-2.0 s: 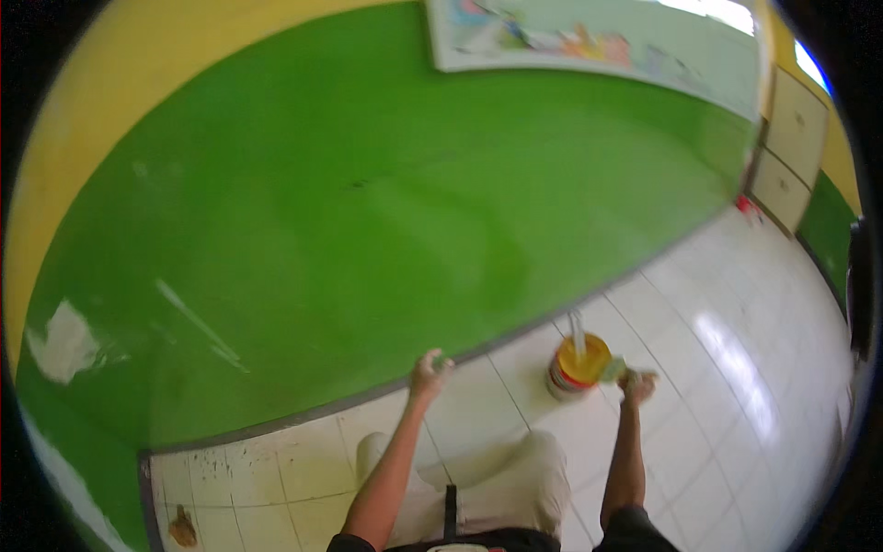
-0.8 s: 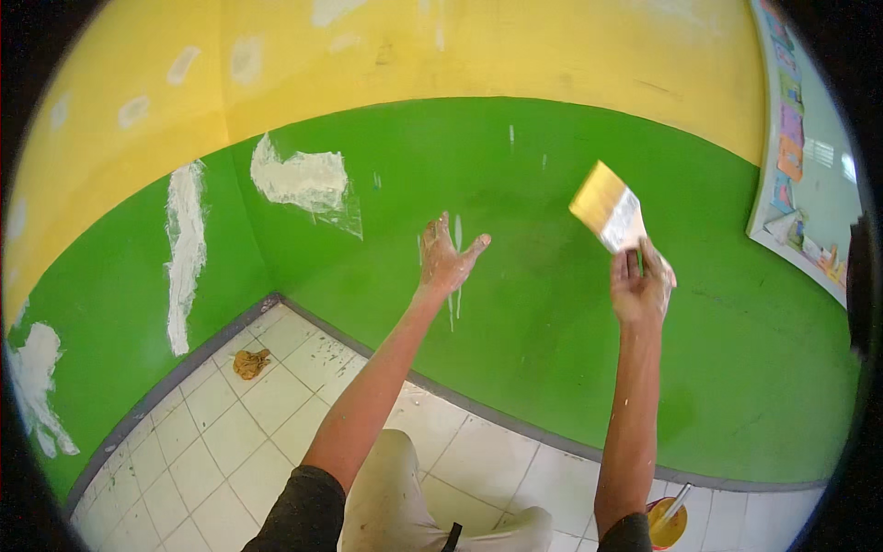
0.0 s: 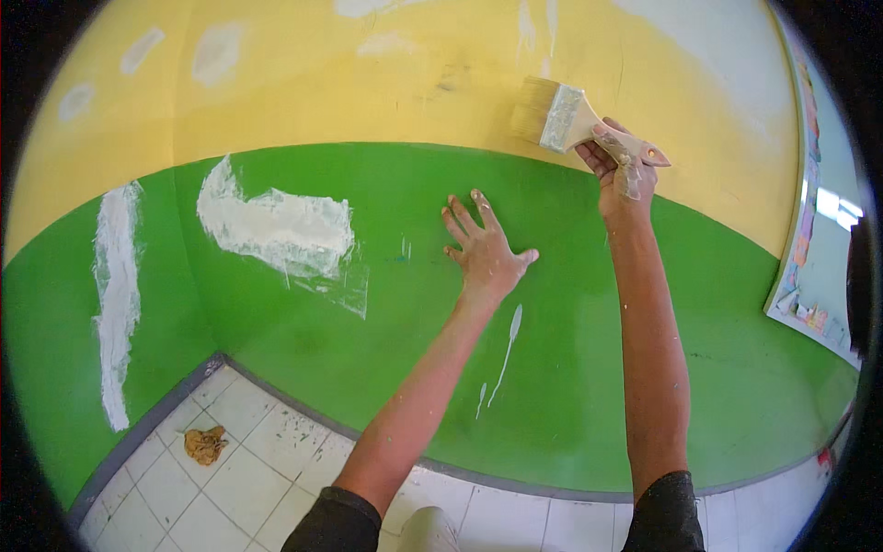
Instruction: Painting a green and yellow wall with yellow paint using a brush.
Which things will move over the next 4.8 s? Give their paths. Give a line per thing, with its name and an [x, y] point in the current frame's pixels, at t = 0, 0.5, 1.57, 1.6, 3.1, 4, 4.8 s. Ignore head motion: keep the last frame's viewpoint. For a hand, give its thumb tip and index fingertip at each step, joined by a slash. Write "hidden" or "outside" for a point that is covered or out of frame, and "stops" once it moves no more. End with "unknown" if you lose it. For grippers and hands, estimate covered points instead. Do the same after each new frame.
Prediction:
wide wooden-handled paintbrush: [574, 121] [522, 109] [573, 119] [569, 117] [453, 67] [548, 121] [785, 232]
left hand: [531, 254]/[472, 196] [536, 257]/[481, 197] [537, 256]/[483, 199] [537, 256]/[483, 199] [527, 253]/[484, 203] [527, 259]/[478, 203] [605, 247]/[551, 183]
right hand: [603, 130]/[606, 124] [546, 110]/[554, 103] [593, 120]/[600, 113] [591, 119]/[598, 111] [447, 73]/[454, 72] [551, 132]/[553, 122] [792, 238]/[796, 229]

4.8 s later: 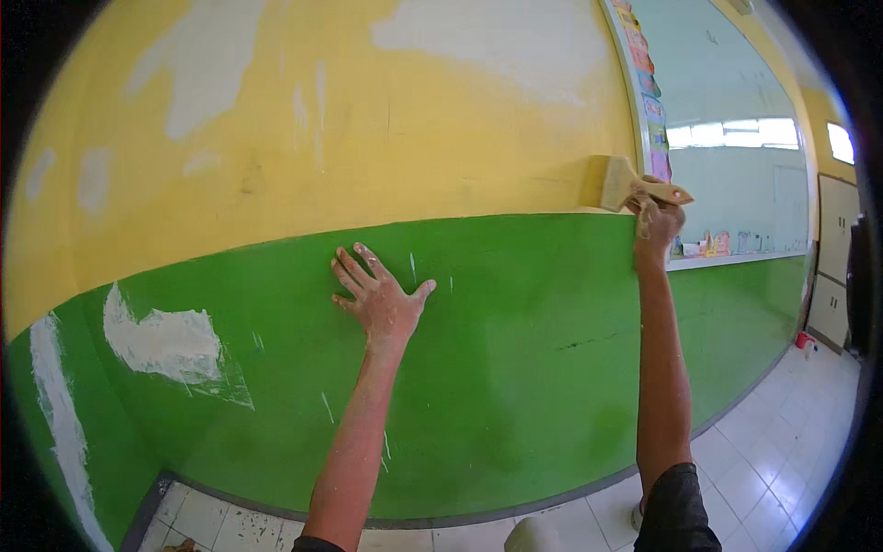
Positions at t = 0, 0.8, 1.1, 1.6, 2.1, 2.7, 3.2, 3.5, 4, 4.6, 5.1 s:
wide wooden-handled paintbrush: [626, 186] [484, 164] [632, 180] [366, 202] [570, 171] [471, 171] [484, 180] [564, 184] [491, 171] [611, 173] [602, 169]
right hand: [637, 187]/[640, 177] [498, 163]/[498, 155] [637, 183]/[638, 175] [376, 218]/[375, 201] [585, 169]/[589, 159] [493, 171]/[499, 157] [514, 178]/[520, 166] [585, 185]/[589, 176] [492, 178]/[495, 162] [610, 178]/[612, 167] [594, 171]/[597, 169]

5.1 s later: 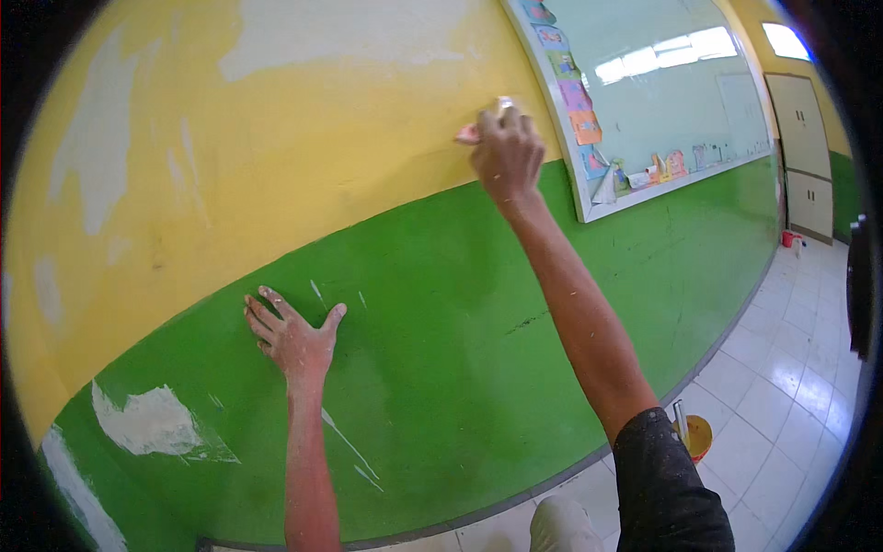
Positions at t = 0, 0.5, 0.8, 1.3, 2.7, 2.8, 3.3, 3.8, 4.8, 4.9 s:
wide wooden-handled paintbrush: [491, 121] [486, 122] [487, 125] [504, 125] [479, 133] [501, 126] [345, 183] [546, 127] [526, 118] [514, 115]
right hand: [482, 127]/[485, 123] [484, 132]/[490, 129] [485, 131]/[491, 126] [487, 129]/[499, 127] [473, 137]/[484, 134] [475, 136]/[487, 133] [357, 198]/[356, 188] [543, 123]/[547, 112] [543, 112]/[542, 103] [522, 105]/[520, 98]

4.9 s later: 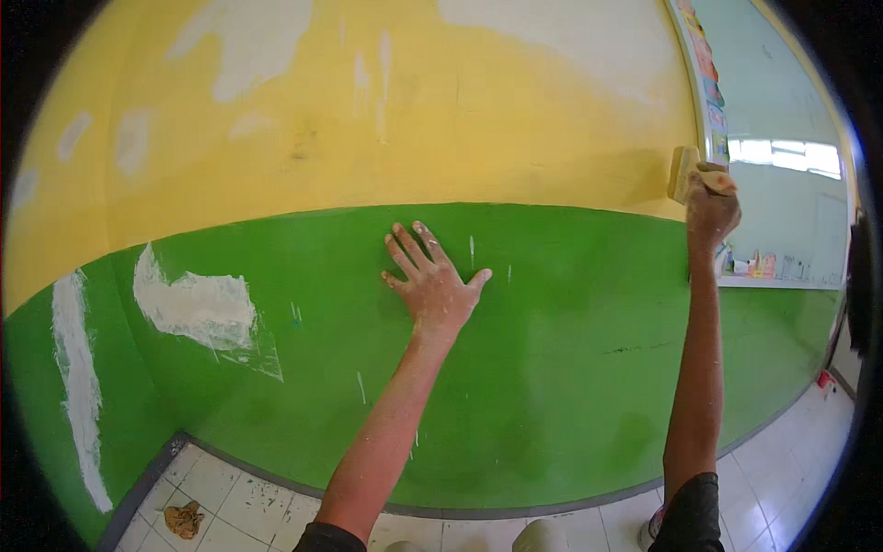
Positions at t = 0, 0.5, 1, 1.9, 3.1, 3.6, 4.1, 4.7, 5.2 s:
wide wooden-handled paintbrush: [693, 177] [316, 145] [621, 133] [709, 313] [691, 546] [689, 535] [645, 540] [597, 542] [549, 544]
red-rimmed bucket of yellow paint: [653, 531] [653, 531] [653, 531] [653, 531] [669, 525] [666, 527] [629, 537] [578, 541] [520, 548]
left hand: [487, 272]/[417, 226] [497, 274]/[436, 232] [488, 273]/[419, 225] [496, 277]/[434, 229] [659, 519]/[654, 531] [641, 514]/[651, 531] [600, 517]/[606, 540] [538, 518]/[551, 544] [473, 527]/outside
right hand: [701, 172]/[701, 166] [327, 149]/[326, 148] [644, 132]/[642, 118] [725, 334]/[728, 330] outside [697, 541]/[698, 542] [660, 542]/[660, 539] [611, 542]/[609, 537] [562, 543]/[562, 537]

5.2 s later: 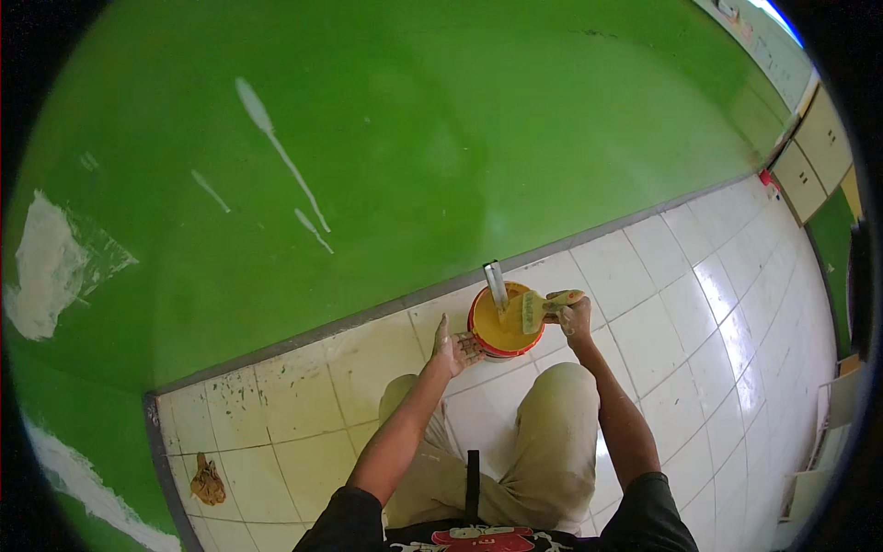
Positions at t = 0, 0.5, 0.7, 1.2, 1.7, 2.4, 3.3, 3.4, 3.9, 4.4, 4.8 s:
wide wooden-handled paintbrush: [538, 309] [508, 320] [509, 320] [543, 328] [549, 326] [538, 327] [543, 312] [542, 291] outside hidden hidden
red-rimmed bucket of yellow paint: [506, 322] [483, 335] stops
left hand: [443, 312]/[478, 333] [423, 331]/[460, 348] [414, 321]/[434, 334] [291, 150]/[189, 145] [298, 144]/[189, 139] [288, 158]/[188, 145] [289, 167]/[195, 150] [290, 166]/[198, 146] [173, 76]/[82, 87] unknown
right hand: [553, 305]/[550, 298] [513, 317]/[513, 313] [515, 317]/[517, 314] [570, 319]/[563, 316] [573, 316]/[566, 317] [564, 318]/[554, 317] [564, 308]/[557, 307] [572, 293]/[566, 293] outside unknown

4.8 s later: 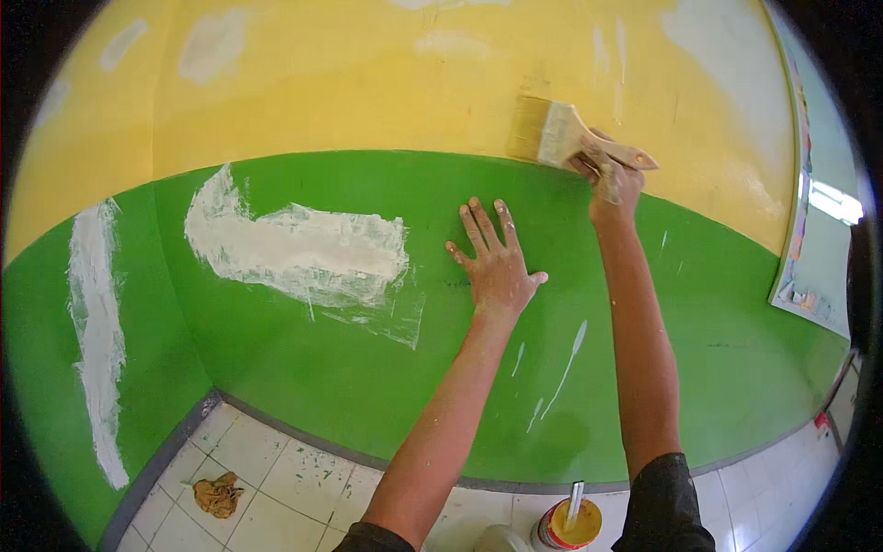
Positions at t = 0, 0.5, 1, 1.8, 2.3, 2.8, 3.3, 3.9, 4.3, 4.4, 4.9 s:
wide wooden-handled paintbrush: [568, 139] [621, 143] [567, 127] [542, 127] [715, 191] [643, 140] [609, 107] [705, 141] [464, 48] [503, 58] [778, 202]
right hand: [590, 140]/[594, 134] [646, 152]/[647, 143] [580, 129]/[587, 121] [558, 128]/[565, 119] [731, 201]/[735, 193] [640, 137]/[650, 127] [629, 107]/[626, 100] [703, 131]/[707, 127] [470, 57]/[479, 60] [513, 47]/[523, 64] [785, 201]/[786, 194]

